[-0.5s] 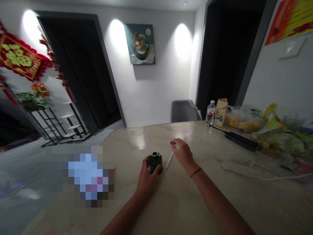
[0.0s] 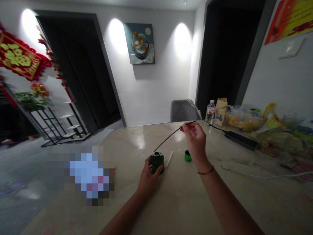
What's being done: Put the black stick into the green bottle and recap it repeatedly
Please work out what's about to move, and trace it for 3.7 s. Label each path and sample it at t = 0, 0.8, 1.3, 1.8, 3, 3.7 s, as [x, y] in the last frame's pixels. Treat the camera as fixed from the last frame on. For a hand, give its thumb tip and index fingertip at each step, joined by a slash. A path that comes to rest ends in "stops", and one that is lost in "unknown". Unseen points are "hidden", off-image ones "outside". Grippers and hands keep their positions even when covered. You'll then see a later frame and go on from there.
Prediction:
thin black stick: [175, 132] [164, 142] [159, 142] stops
short white stick: [169, 159] [169, 159] [168, 163] hidden [158, 152] [157, 155]
right hand: [185, 125]/[186, 127] [164, 144]/[163, 143] [171, 161]/[169, 162] [172, 146]/[170, 147] [159, 151]/[158, 152] [164, 152]/[159, 150]

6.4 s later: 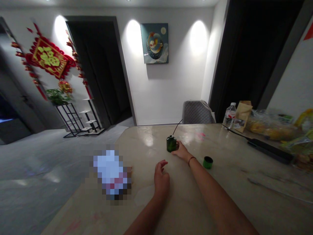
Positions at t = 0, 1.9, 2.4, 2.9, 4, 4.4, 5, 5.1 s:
thin black stick: [176, 128] [175, 134] [173, 135] [169, 135] [166, 130] stops
left hand: [166, 176]/[167, 163] [165, 178]/[169, 167] [165, 178]/[169, 167] [165, 174]/[168, 165] [165, 171]/[168, 165] [165, 171]/[167, 164] [162, 166]/[159, 150] [161, 169]/[162, 151]
right hand: [172, 153]/[174, 142] [172, 156]/[173, 144] [171, 157]/[173, 146] [171, 158]/[172, 148] [169, 155]/[174, 149] [170, 153]/[175, 148] [185, 161]/[188, 143] [187, 163]/[185, 145]

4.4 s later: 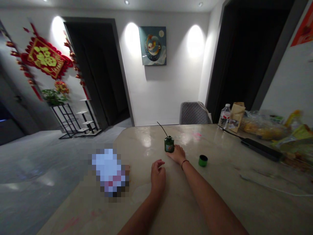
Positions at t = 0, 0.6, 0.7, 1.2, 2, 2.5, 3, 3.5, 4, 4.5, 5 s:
thin black stick: [163, 129] [163, 129] [163, 129] [163, 129] [162, 129] [164, 128] [184, 124] [191, 170] [193, 177] stops
short white stick: hidden hidden hidden hidden hidden hidden [177, 130] [188, 155] [188, 158] stops
shiny green bottle cap: [203, 161] [203, 161] [203, 161] [203, 161] [203, 161] [203, 161] [203, 161] [203, 161] [200, 162] [170, 133] [168, 136]
left hand: [162, 169]/[163, 163] [158, 165]/[155, 149] [158, 167]/[159, 151] [164, 168]/[164, 154] [166, 168]/[166, 174] [166, 169]/[165, 173] [166, 168]/[165, 173] [167, 169]/[166, 174] [166, 166]/[163, 171] stops
right hand: [167, 153]/[172, 148] [181, 160]/[184, 142] [183, 162]/[181, 145] [185, 163]/[176, 151] [167, 136]/[167, 137] [170, 136]/[167, 135] [181, 130]/[180, 130] [189, 168]/[189, 172] [203, 165]/[197, 159] [171, 136]/[174, 135] [167, 147]/[171, 136]

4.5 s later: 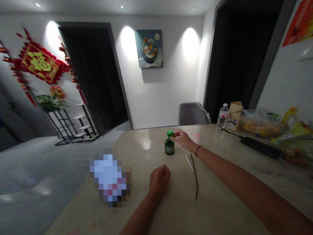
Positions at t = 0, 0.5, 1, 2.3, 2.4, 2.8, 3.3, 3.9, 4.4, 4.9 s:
dark green glass bottle: [169, 148] [169, 148] [167, 156] [166, 165] [166, 165] [168, 165] [177, 154] stops
thin black stick: [196, 176] [196, 176] [196, 176] [196, 176] [196, 176] [196, 176] [196, 176] [208, 182] [212, 187] [212, 187]
shiny green bottle cap: [171, 135] [169, 138] [166, 144] [165, 154] [165, 154] [167, 154] [177, 144] stops
left hand: [167, 171]/[164, 177] [167, 170]/[163, 177] [170, 167]/[159, 155] [171, 170]/[164, 162] [171, 169]/[164, 161] [173, 172]/[168, 163] [169, 171]/[170, 164] [169, 171]/[169, 164] [170, 170]/[170, 177] [174, 173]/[171, 183]
right hand: [171, 138]/[175, 137] [168, 149]/[171, 138] [175, 158]/[168, 148] [179, 148]/[176, 149] [178, 150]/[174, 148] [174, 159]/[173, 151] [174, 159]/[177, 144] [192, 161]/[190, 159] [193, 164]/[190, 166] [189, 172]/[189, 176]

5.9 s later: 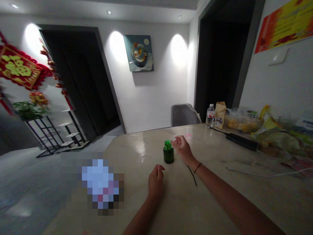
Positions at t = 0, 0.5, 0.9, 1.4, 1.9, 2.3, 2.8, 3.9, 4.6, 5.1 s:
dark green glass bottle: [169, 155] [169, 158] [171, 165] [170, 170] [169, 171] [170, 172] [170, 173] hidden [170, 172] [171, 173]
shiny green bottle cap: [168, 144] [169, 146] [170, 152] [172, 155] [172, 158] [173, 159] [174, 160] stops
left hand: [161, 166]/[164, 172] [158, 167]/[161, 167] [163, 174]/[162, 164] [173, 172]/[167, 161] [174, 177]/[165, 161] [175, 178]/[166, 162] [175, 179]/[167, 162] unknown
right hand: [172, 141]/[176, 139] [165, 149]/[168, 148] [167, 157]/[169, 154] [168, 159]/[171, 158] [168, 155]/[173, 156] [173, 160]/[170, 155] [172, 161]/[170, 142] [175, 162]/[171, 154] [176, 158]/[173, 153] [175, 159]/[172, 150]

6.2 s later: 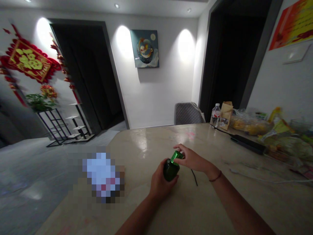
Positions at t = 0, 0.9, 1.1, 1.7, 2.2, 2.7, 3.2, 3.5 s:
right hand: [174, 161]/[173, 149] [175, 157]/[174, 149] [175, 158]/[174, 151] [172, 150]/[181, 159] [178, 157]/[179, 154] [176, 152]/[179, 148] [174, 152]/[179, 155] [177, 158]/[178, 153]

